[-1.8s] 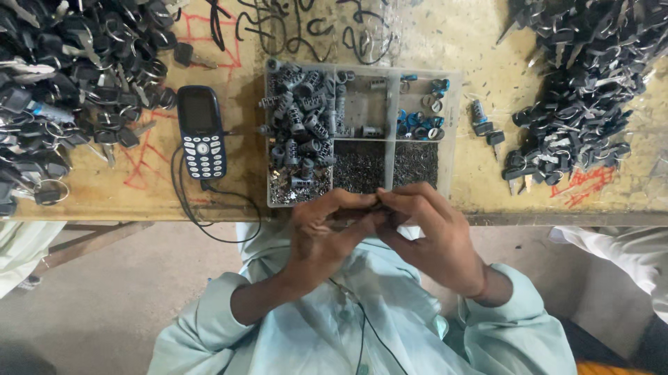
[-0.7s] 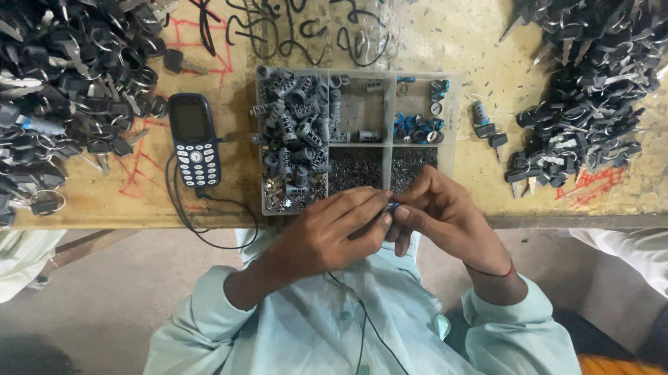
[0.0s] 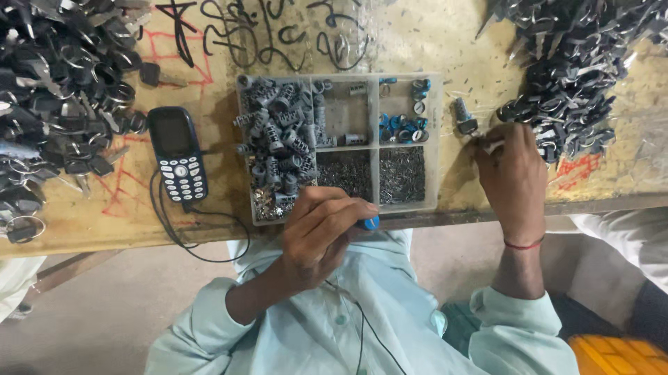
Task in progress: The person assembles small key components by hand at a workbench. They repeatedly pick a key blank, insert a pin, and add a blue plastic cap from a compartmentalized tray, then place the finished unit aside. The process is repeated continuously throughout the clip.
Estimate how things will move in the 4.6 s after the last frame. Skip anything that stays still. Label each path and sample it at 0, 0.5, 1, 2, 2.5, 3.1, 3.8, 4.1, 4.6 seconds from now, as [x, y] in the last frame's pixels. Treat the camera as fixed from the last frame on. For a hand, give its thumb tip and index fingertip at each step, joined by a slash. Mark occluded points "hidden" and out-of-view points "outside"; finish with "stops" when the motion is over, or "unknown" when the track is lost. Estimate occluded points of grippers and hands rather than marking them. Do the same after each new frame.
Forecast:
black key pair with lock cylinder: [470, 126] [380, 200] [423, 267] hidden hidden hidden hidden hidden hidden
blue lock cap: [372, 223] [369, 219] [393, 241] hidden hidden hidden hidden hidden hidden
left hand: [359, 224]/[367, 210] [355, 221]/[363, 206] [368, 265]/[363, 257] [300, 219]/[301, 204] [314, 219]/[312, 208] [353, 223]/[358, 211] [358, 228]/[358, 217] [357, 226]/[358, 218] [360, 212]/[358, 206]
right hand: [483, 146]/[501, 129] [385, 224]/[424, 207] [412, 322]/[373, 270] [352, 192]/[354, 179] [356, 200]/[356, 191] [376, 215]/[362, 219] [371, 219]/[378, 190] [404, 191]/[414, 187] [392, 198]/[391, 192]

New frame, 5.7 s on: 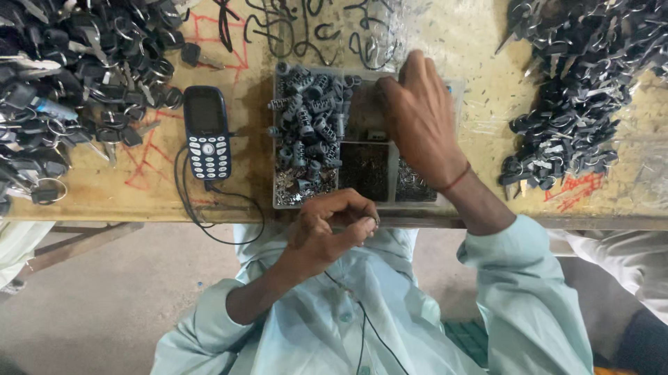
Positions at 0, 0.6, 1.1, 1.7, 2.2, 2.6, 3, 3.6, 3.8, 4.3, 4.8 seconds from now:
grey lock cylinder: hidden [386, 207] [383, 211] [383, 218] [389, 209] [385, 203] [384, 211] [372, 225] [369, 220] [378, 211] [412, 183]
blue lock cap: hidden hidden hidden hidden hidden [435, 141] [385, 217] [379, 227] [377, 222] [384, 213] [414, 189]
pair of black keys on ring: [517, 23] [517, 23] [517, 23] [517, 23] [517, 23] [517, 23] [517, 23] [519, 25] [535, 53] [407, 214] [447, 175]
left hand: [371, 223]/[372, 220] [375, 219]/[372, 216] [377, 223]/[368, 223] [381, 227]/[384, 215] [384, 221]/[386, 211] [373, 219]/[386, 205] [380, 231]/[384, 217] [377, 232]/[380, 214] [373, 224]/[378, 207] [371, 218]/[386, 197] [368, 243]/[381, 234]
right hand: [384, 95]/[383, 85] [392, 209]/[386, 191] [407, 213]/[389, 209] [419, 104]/[420, 97] [424, 102]/[424, 94] [436, 142]/[428, 128] [397, 218]/[394, 192] [524, 55]/[503, 37] [532, 41]/[546, 31] [415, 218]/[415, 192] [413, 246]/[393, 205]

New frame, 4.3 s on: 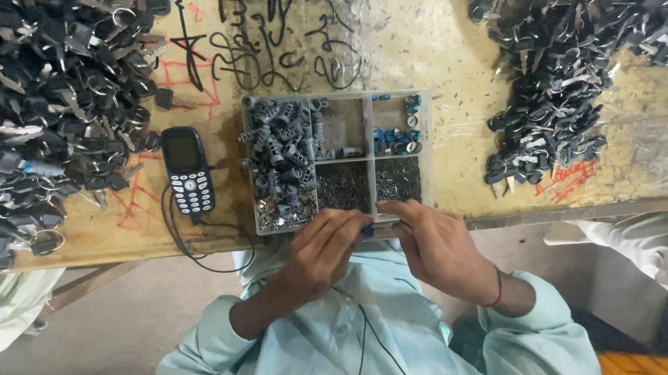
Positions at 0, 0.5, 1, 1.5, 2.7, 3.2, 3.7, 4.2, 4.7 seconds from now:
grey lock cylinder: [361, 228] [390, 198] [420, 166] [452, 132] stops
blue lock cap: [368, 229] [395, 202] [424, 173] [454, 143] stops
pair of black keys on ring: [390, 228] [426, 185] [461, 141] [451, 164] stops
left hand: [355, 237]/[364, 215] [356, 260]/[366, 251] [336, 228]/[338, 211] [287, 242]/[297, 213] [305, 237]/[300, 233] [328, 235]/[322, 224] [352, 215]/[350, 206] [352, 217]/[354, 206] [343, 218]/[346, 207]
right hand: [399, 232]/[393, 207] [402, 259]/[372, 223] [457, 168]/[463, 129] [357, 208]/[355, 196] [355, 202]/[355, 191] [351, 218]/[351, 214] [368, 203]/[352, 210] [369, 206]/[366, 210] [367, 205]/[363, 202]

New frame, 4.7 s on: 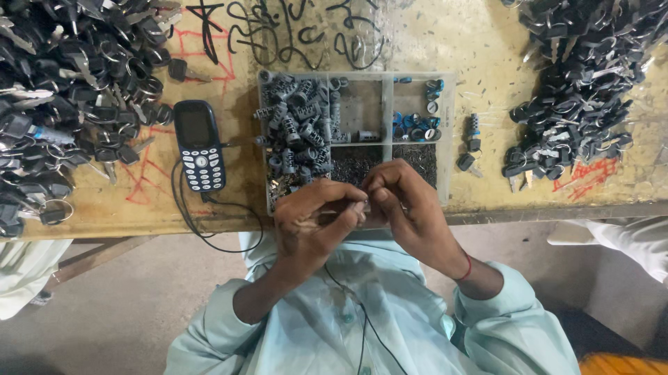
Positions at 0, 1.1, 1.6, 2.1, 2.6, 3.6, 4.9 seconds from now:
grey lock cylinder: hidden hidden hidden hidden hidden [357, 96] [380, 203]
left hand: [355, 205]/[359, 194] [365, 212]/[363, 205] [374, 208]/[378, 202] [374, 219]/[374, 209] [366, 221]/[372, 217] [372, 231]/[374, 224] [375, 207]/[366, 204]
right hand: [380, 193]/[376, 189] [417, 188]/[425, 180] [384, 210]/[395, 198] [389, 215]/[399, 212] [416, 218]/[411, 202] [373, 114]/[360, 90] [406, 212]/[390, 194]

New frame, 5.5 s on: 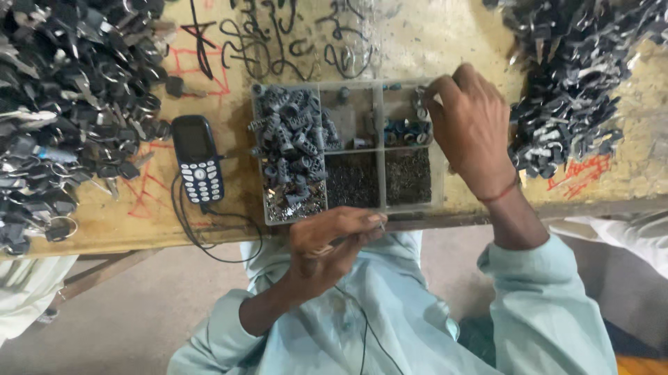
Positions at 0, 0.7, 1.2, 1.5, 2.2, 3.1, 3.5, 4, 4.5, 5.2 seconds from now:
grey lock cylinder: [464, 123] [464, 123] [464, 123] [464, 123] [466, 123] [422, 231] hidden hidden hidden hidden
pair of black keys on ring: [461, 157] [461, 157] [461, 157] [461, 157] [474, 158] [412, 202] hidden hidden hidden hidden
grey lock cylinder: [378, 223] [373, 200] [374, 213] [374, 221] [378, 222] hidden hidden hidden hidden hidden
blue lock cap: hidden [390, 205] [384, 212] [380, 222] [388, 224] hidden hidden hidden hidden hidden
left hand: [373, 231]/[375, 221] [365, 224]/[368, 209] [367, 231]/[363, 229] [367, 242]/[364, 231] [376, 225]/[385, 207] [363, 245]/[356, 239] [303, 228]/[313, 201] [295, 232]/[311, 213] [316, 219]/[310, 213] [363, 205]/[364, 193]
right hand: [429, 103]/[435, 95] [403, 204]/[391, 189] [396, 216]/[386, 203] [392, 224]/[391, 199] [464, 171]/[481, 157] [396, 215]/[397, 154] [365, 199]/[367, 187] [368, 196]/[371, 186] [367, 187]/[367, 175] [380, 192]/[362, 189]

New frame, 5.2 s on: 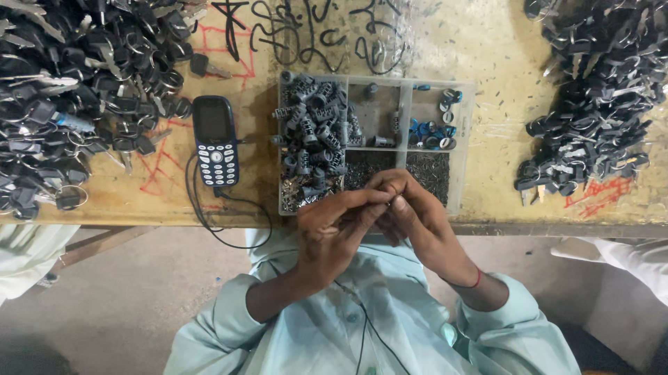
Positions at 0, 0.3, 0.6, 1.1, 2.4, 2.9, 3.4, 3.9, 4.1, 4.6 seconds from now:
grey lock cylinder: hidden hidden hidden hidden hidden hidden hidden [399, 207] [393, 212] [394, 223]
left hand: [379, 208]/[381, 196] [379, 209]/[378, 195] [377, 213]/[375, 202] [378, 217]/[377, 212] [391, 222]/[393, 216] [385, 229]/[388, 222] [379, 231]/[383, 229] [378, 219]/[383, 218] [383, 221]/[380, 220] [384, 231]/[377, 227]
right hand: [397, 197]/[378, 192] [398, 203]/[397, 195] [390, 203]/[384, 183] [428, 188]/[433, 183] [404, 229]/[410, 215] [398, 229]/[397, 221] [365, 124]/[369, 101] [403, 217]/[417, 205] [397, 221]/[401, 194] [401, 222]/[396, 209]

